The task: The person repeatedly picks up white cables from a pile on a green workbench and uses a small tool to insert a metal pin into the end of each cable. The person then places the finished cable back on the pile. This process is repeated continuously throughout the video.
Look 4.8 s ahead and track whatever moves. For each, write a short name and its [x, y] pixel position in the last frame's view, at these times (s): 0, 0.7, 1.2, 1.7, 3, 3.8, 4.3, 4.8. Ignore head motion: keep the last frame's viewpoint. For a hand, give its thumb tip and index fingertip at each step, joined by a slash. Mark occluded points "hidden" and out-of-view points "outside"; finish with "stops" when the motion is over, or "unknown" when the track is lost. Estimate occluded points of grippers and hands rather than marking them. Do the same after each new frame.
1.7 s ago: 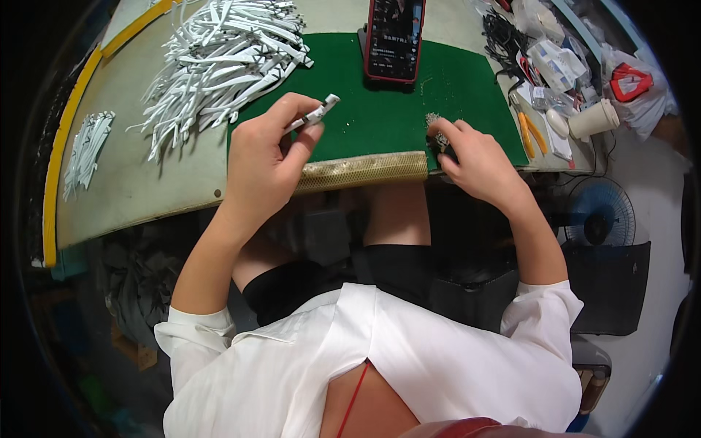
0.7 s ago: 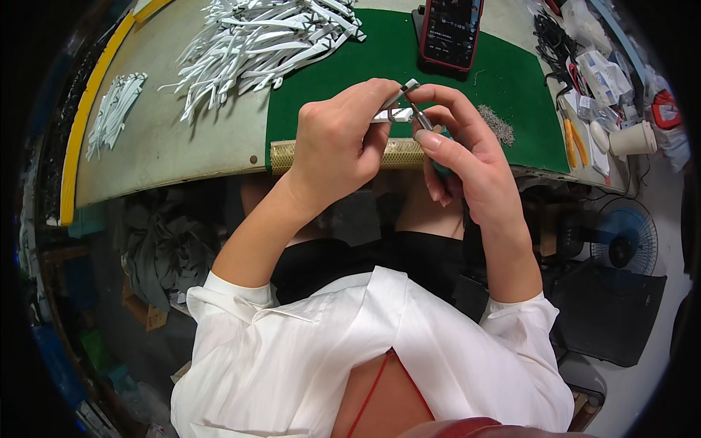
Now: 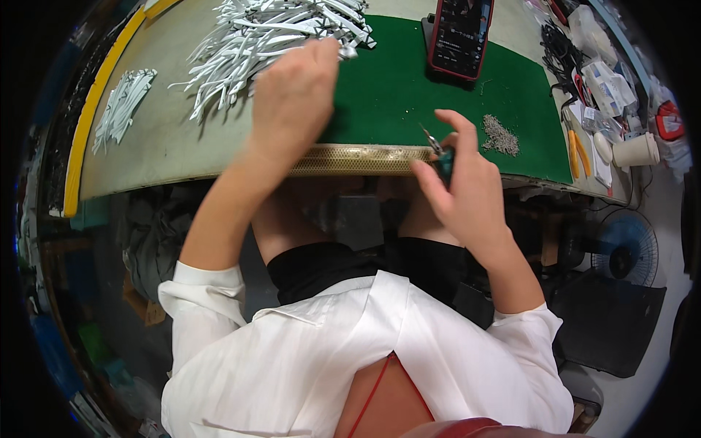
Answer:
bunch of white plastic strips: [342, 50] [314, 64] [317, 65] [338, 58] [359, 95] [399, 137] [373, 85] [322, 73]
small green-handled screwdriver: [444, 160] [504, 160] [504, 159] [497, 151] [494, 151] [448, 161] [449, 154] [508, 161]
left hand: [324, 70]/[328, 63] [311, 69]/[303, 58] [317, 55]/[312, 45] [345, 64]/[361, 39] [375, 109]/[382, 86] [380, 132]/[405, 103] [349, 92]/[354, 81] [321, 77]/[309, 66]
right hand: [417, 165]/[444, 115] [501, 165]/[498, 144] [498, 161]/[498, 142] [493, 153]/[493, 132] [491, 154]/[488, 134] [441, 130]/[425, 115] [426, 158]/[449, 115] [502, 166]/[498, 144]

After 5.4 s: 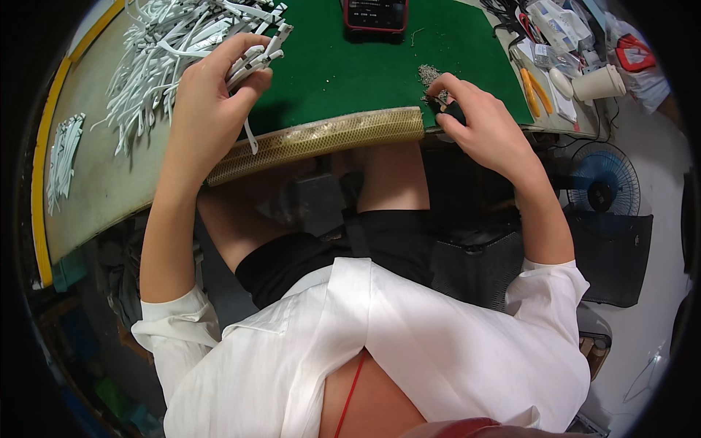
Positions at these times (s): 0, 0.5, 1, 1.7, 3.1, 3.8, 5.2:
bunch of white plastic strips: [252, 64] [266, 72] [323, 106] [324, 131] [223, 55] [284, 116] [322, 145]
small green-handled screwdriver: [451, 109] [443, 105] [389, 122] [371, 139] [449, 111] [447, 109] [377, 150]
left hand: [254, 76]/[265, 45] [279, 80]/[281, 53] [306, 116]/[325, 75] [304, 124]/[318, 84] [249, 55]/[247, 35] [311, 124]/[314, 104] [302, 128]/[314, 92]
right hand: [448, 114]/[440, 93] [441, 111]/[433, 88] [369, 129]/[352, 86] [357, 119]/[352, 95] [444, 119]/[438, 87] [440, 114]/[435, 93] [363, 119]/[345, 103]

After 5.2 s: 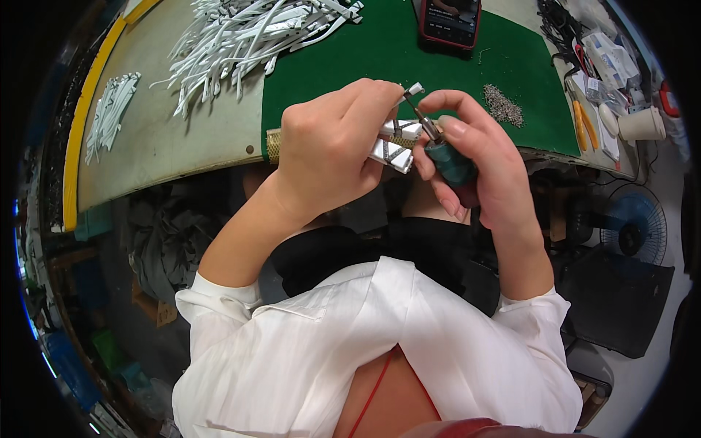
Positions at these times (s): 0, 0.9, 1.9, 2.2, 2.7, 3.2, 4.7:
bunch of white plastic strips: [394, 142] [265, 15] [306, 49] [310, 53] [356, 75] [390, 112] [336, 15]
small green-handled screwdriver: [446, 157] [515, 135] [508, 134] [505, 132] [500, 124] [455, 134] [510, 138]
left hand: [377, 123]/[396, 91] [247, 14]/[253, 4] [329, 50]/[329, 31] [327, 56]/[332, 33] [377, 78]/[380, 51] [378, 111]/[406, 69] outside
right hand: [439, 125]/[421, 107] [508, 139]/[507, 112] [506, 137]/[500, 117] [502, 138]/[497, 115] [499, 132]/[488, 105] [445, 121]/[427, 81] [504, 142]/[500, 119]

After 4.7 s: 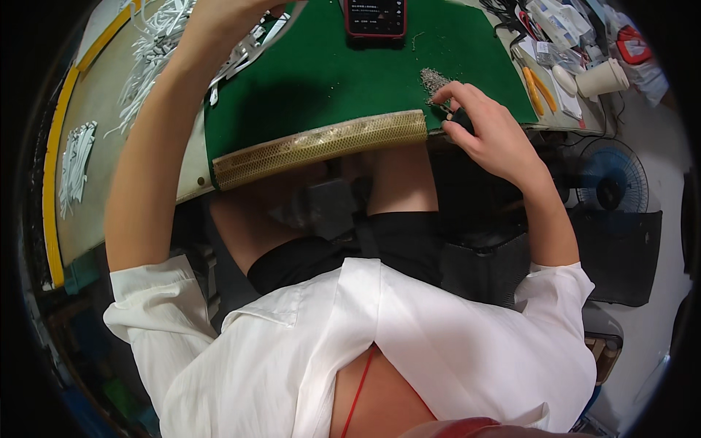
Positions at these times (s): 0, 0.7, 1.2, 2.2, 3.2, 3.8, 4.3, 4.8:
bunch of white plastic strips: [254, 35] [295, 51] [312, 88] [344, 110] [301, 49] [300, 72] [309, 83] [339, 112]
small green-handled screwdriver: [457, 118] [446, 112] [448, 105] [377, 122] [457, 118] [453, 116] [447, 111] [412, 131]
left hand: outside [321, 77]/[323, 45] [335, 98]/[335, 68] [312, 109]/[315, 92] [334, 63]/[330, 48] [326, 83]/[332, 54] [327, 95]/[328, 66] [324, 108]/[348, 63]
right hand: [451, 123]/[443, 101] [445, 115]/[439, 97] [434, 115]/[418, 85] [353, 134]/[374, 78] [454, 123]/[446, 102] [450, 117]/[444, 98] [449, 117]/[435, 94] [396, 114]/[372, 79]

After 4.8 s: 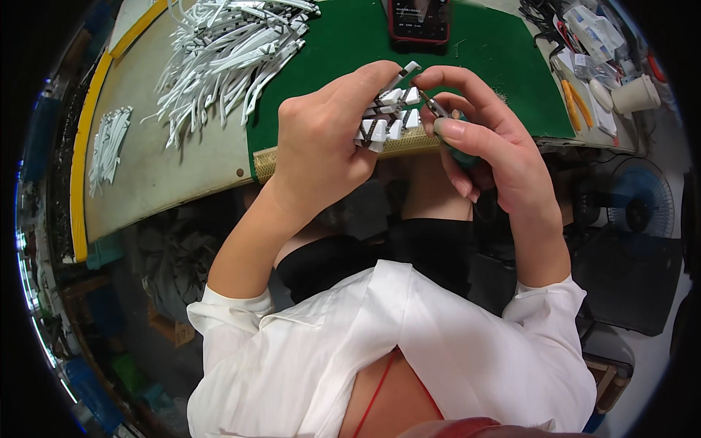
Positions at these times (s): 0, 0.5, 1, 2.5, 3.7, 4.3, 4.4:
bunch of white plastic strips: [386, 116] [391, 131] [258, 55] [325, 85] [376, 120] [263, 53] [265, 51]
small green-handled screwdriver: [457, 140] [437, 145] [457, 143] [487, 121] [415, 131] [497, 130] [501, 131]
left hand: [370, 111]/[396, 68] [359, 126]/[389, 86] [240, 54]/[247, 42] [358, 99]/[351, 48] [351, 120]/[359, 97] [244, 48]/[254, 39] [244, 47]/[255, 37]
right hand: [443, 123]/[419, 86] [426, 113]/[416, 102] [430, 146]/[448, 95] [485, 126]/[476, 105] [392, 135]/[410, 83] [484, 133]/[490, 95] [490, 133]/[493, 98]

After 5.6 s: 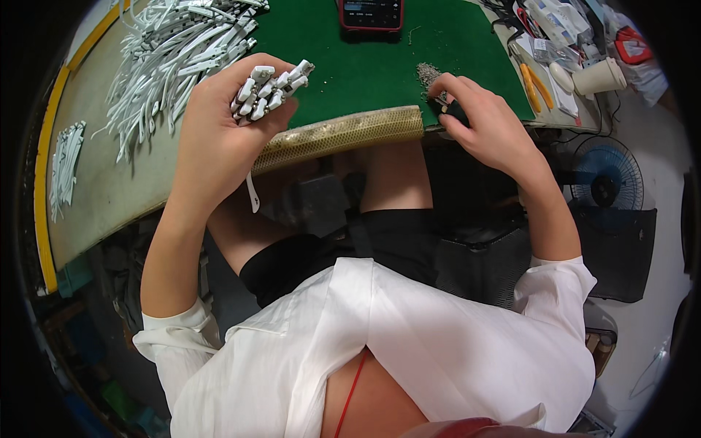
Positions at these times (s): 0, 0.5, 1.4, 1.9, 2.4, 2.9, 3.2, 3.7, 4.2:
bunch of white plastic strips: [265, 92] [265, 92] [315, 127] [320, 135] [124, 58] outside [241, 5] [245, 21] [259, 64]
small green-handled screwdriver: [452, 112] [444, 108] [390, 141] [378, 134] [399, 133] [448, 123] [454, 117] [452, 114] [447, 111]
left hand: [291, 105]/[294, 79] [292, 102]/[292, 77] [327, 131]/[320, 91] [312, 128]/[315, 89] [187, 24]/[194, 6] [228, 9]/[238, 2] outside [278, 36]/[277, 16] [291, 82]/[295, 64]
right hand: [449, 115]/[440, 93] [442, 111]/[432, 90] [373, 136]/[347, 92] [350, 135]/[358, 92] [372, 140]/[382, 83] [427, 124]/[436, 81] [450, 121]/[442, 94] [448, 119]/[436, 99] [445, 117]/[431, 95]

